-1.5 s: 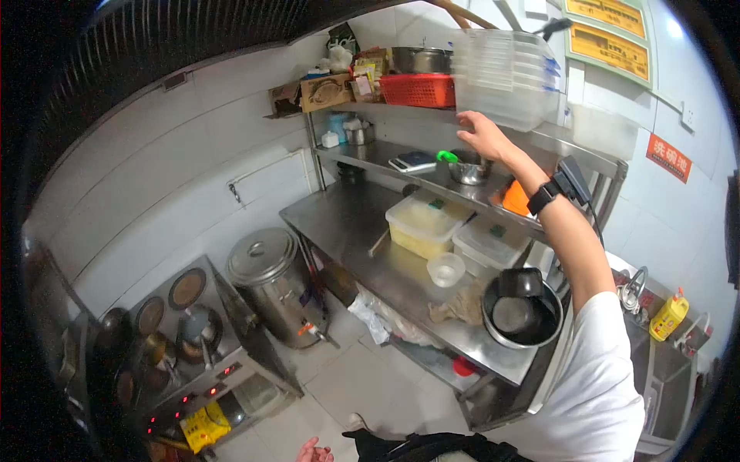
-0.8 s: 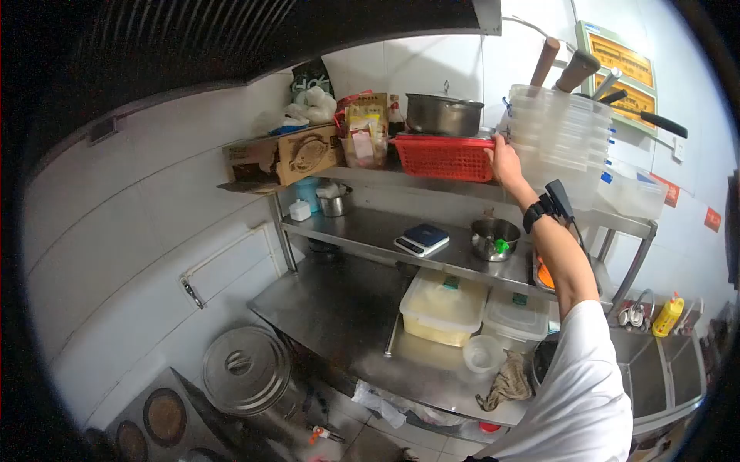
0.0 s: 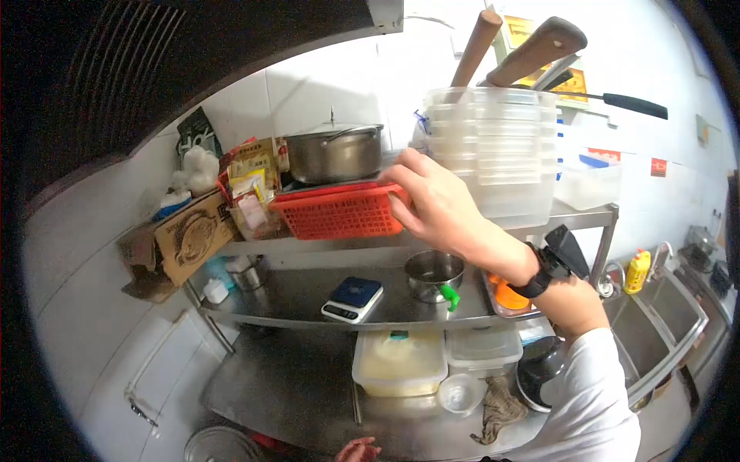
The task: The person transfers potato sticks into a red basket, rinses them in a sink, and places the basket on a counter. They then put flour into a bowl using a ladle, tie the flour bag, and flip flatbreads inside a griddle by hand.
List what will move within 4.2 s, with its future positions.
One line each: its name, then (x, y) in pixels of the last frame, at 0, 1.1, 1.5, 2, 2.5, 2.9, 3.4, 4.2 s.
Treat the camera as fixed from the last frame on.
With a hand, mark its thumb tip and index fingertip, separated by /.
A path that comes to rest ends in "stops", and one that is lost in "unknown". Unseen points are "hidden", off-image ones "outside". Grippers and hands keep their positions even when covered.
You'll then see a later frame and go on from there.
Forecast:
steel pot with glass lid: (334, 152) (334, 152) (334, 152) (335, 156) (338, 153) (278, 152) (206, 291) (288, 313)
left hand: (358, 444)/(369, 438) (356, 456)/(366, 453) (284, 409)/(294, 407) (142, 288)/(148, 274) (280, 216)/(277, 198) (198, 201)/(212, 185) (143, 327)/(173, 314) (250, 322)/(266, 321)
right hand: (399, 195)/(395, 179) (530, 32)/(494, 50) (531, 88)/(487, 89) (345, 148)/(355, 135) (338, 138)/(357, 134) (290, 131)/(318, 122) (240, 328)/(253, 307) (354, 324)/(352, 308)

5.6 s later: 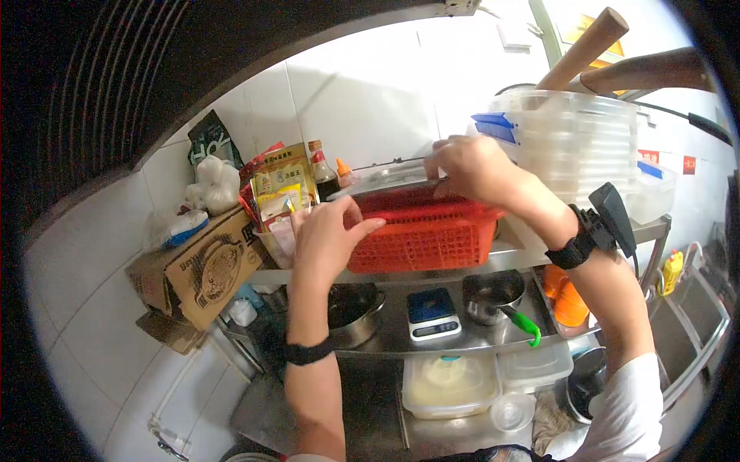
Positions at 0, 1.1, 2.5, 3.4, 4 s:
red perforated basket: (414, 215) (377, 134) (260, 304) outside (651, 438)
flat metal tray: (399, 178) (402, 20) (451, 22) hidden hidden
left hand: (368, 214)/(351, 209) (312, 172)/(303, 174) (215, 459)/(176, 440) outside unknown
right hand: (442, 166)/(440, 159) (474, 28)/(480, 12) (500, 8)/outside (434, 324)/(431, 296) (669, 426)/(678, 407)

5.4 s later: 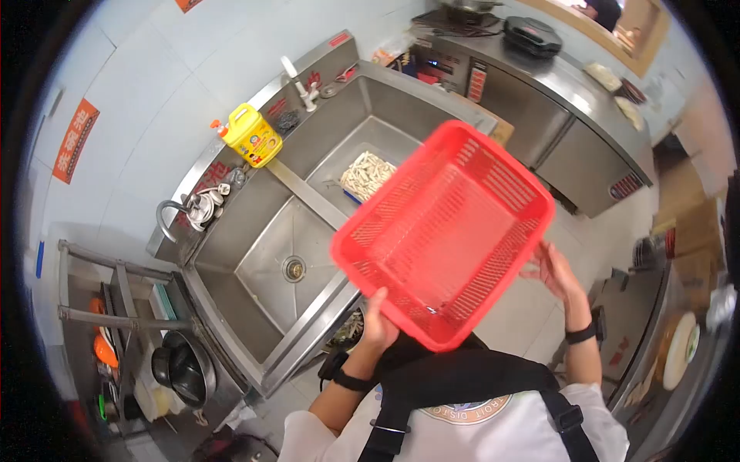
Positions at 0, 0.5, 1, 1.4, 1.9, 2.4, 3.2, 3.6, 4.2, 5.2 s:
red perforated basket: (443, 233) (291, 220) (307, 253) (308, 251) (298, 238) (323, 196) (330, 190) (337, 190) (333, 192) (274, 227)
clear plastic tub with blue clips: (368, 179) (368, 179) (376, 184) (372, 177) (361, 163) (355, 170) (331, 159) (328, 154) (337, 146) (344, 182)
pile of potato sticks: (368, 176) (368, 176) (374, 183) (372, 177) (360, 166) (353, 174) (318, 183) (333, 189) (331, 193) (277, 247)
left hand: (380, 291)/(391, 275) (284, 278)/(282, 272) (312, 287)/(315, 296) (316, 278)/(320, 288) (305, 276)/(298, 279) (327, 216)/(306, 218) (329, 211)/(312, 211) (331, 212)/(316, 212) (328, 213)/(317, 210) (268, 260)/(266, 260)
right hand: (543, 244)/(527, 238) (418, 132)/(415, 128) (393, 169)/(391, 166) (394, 162)/(387, 163) (391, 151)/(385, 152) (384, 141)/(383, 144) (343, 128)/(348, 125) (342, 122)/(343, 120) (361, 105)/(363, 102) (361, 171)/(366, 168)

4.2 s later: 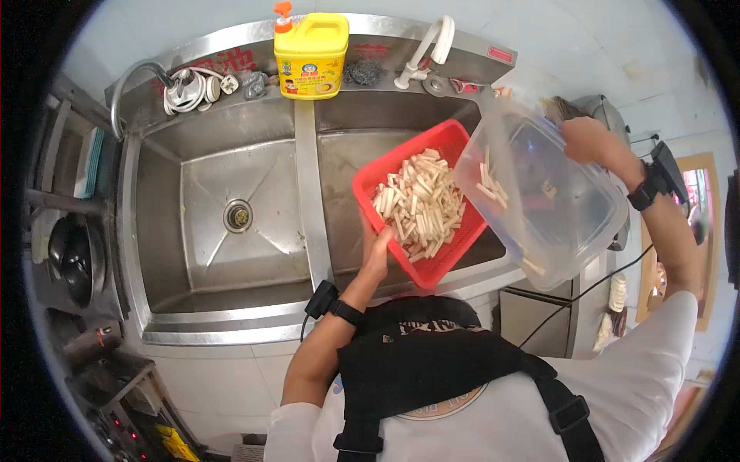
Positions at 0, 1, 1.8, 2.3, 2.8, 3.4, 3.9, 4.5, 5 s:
red perforated basket: (421, 204) (292, 188) (315, 182) (334, 184) (353, 187) (346, 193) (342, 197) (351, 194) (337, 201)
clear plastic tub with blue clips: (541, 191) (429, 186) (421, 173) (434, 174) (447, 174) (436, 188) (436, 188) (448, 189) (547, 154)
pile of potato sticks: (419, 204) (274, 206) (296, 203) (309, 207) (323, 212) (325, 217) (327, 219) (332, 212) (335, 210)
white faucet: (429, 51) (429, 51) (407, 58) (403, 52) (403, 52) (437, 53) (429, 42) stops
left hand: (393, 230)/(374, 204) (249, 271)/(244, 248) (272, 257)/(268, 237) unknown
right hand: (574, 148)/(575, 144) (449, 182)/(453, 182) (438, 100)/(432, 81) unknown

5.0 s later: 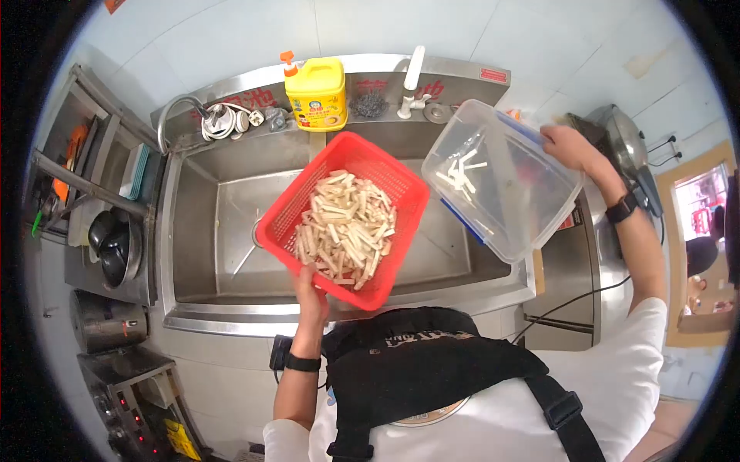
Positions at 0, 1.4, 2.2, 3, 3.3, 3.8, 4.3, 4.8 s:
red perforated basket: (343, 221) (389, 216) (375, 206) (375, 203) (388, 212) (379, 221) (364, 275) (321, 265)
clear plastic tub with blue clips: (504, 179) (525, 168) (532, 236) (482, 242) hidden hidden hidden hidden
pile of potato sticks: (345, 229) (392, 223) (383, 210) (383, 212) (395, 217) (385, 221) (367, 266) (322, 256)
left hand: (312, 266)/(305, 250) (344, 252)/(352, 237) (333, 274)/(341, 256) (346, 280)/(353, 256) (354, 292)/(359, 270) (391, 309)/(389, 296) (444, 374)/(423, 355) (471, 290)/(442, 293)
right hand: (549, 146)/(547, 139) (605, 138)/(593, 111) (566, 261)/(571, 255) (507, 260)/(512, 257) (424, 259)/(426, 247) (437, 276)/(426, 267) (412, 277)/(397, 272) (387, 197)/(374, 204)

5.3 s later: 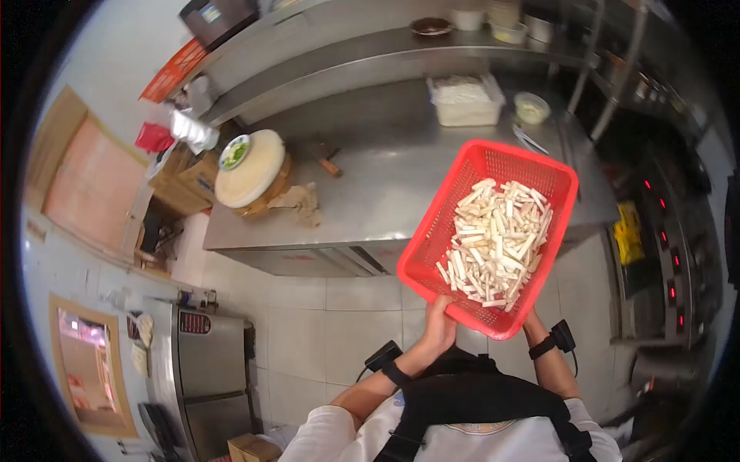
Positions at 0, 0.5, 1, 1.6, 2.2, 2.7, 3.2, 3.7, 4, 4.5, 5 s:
red perforated basket: (489, 237) (488, 239) (465, 204) (472, 177) (472, 177) (472, 177) (472, 177) hidden hidden hidden hidden
pile of potato sticks: (495, 243) (490, 247) (471, 215) (478, 186) (478, 186) (478, 186) (478, 186) hidden hidden hidden hidden
brown cleaning rag: (298, 202) (298, 202) (298, 202) (298, 202) (298, 202) (298, 202) (287, 260) (185, 341) hidden hidden hidden
left hand: (450, 298)/(455, 283) (479, 340)/(482, 338) (509, 316)/(500, 296) (457, 417)/(462, 403) (374, 443)/(381, 431) (337, 398)/(348, 386) (277, 410)/(288, 399) (214, 434)/(220, 425) (216, 430)/(221, 423) (209, 438)/(214, 434) (208, 455)/(212, 451)
right hand: (508, 270)/(505, 264) (579, 286)/(563, 285) (654, 304)/(665, 295) (579, 333)/(578, 322) (444, 247)/(439, 235) (342, 265)/(340, 248) (311, 243)/(304, 228) (222, 407)/(230, 410) (213, 397)/(223, 397) (115, 425)/(112, 426) outside

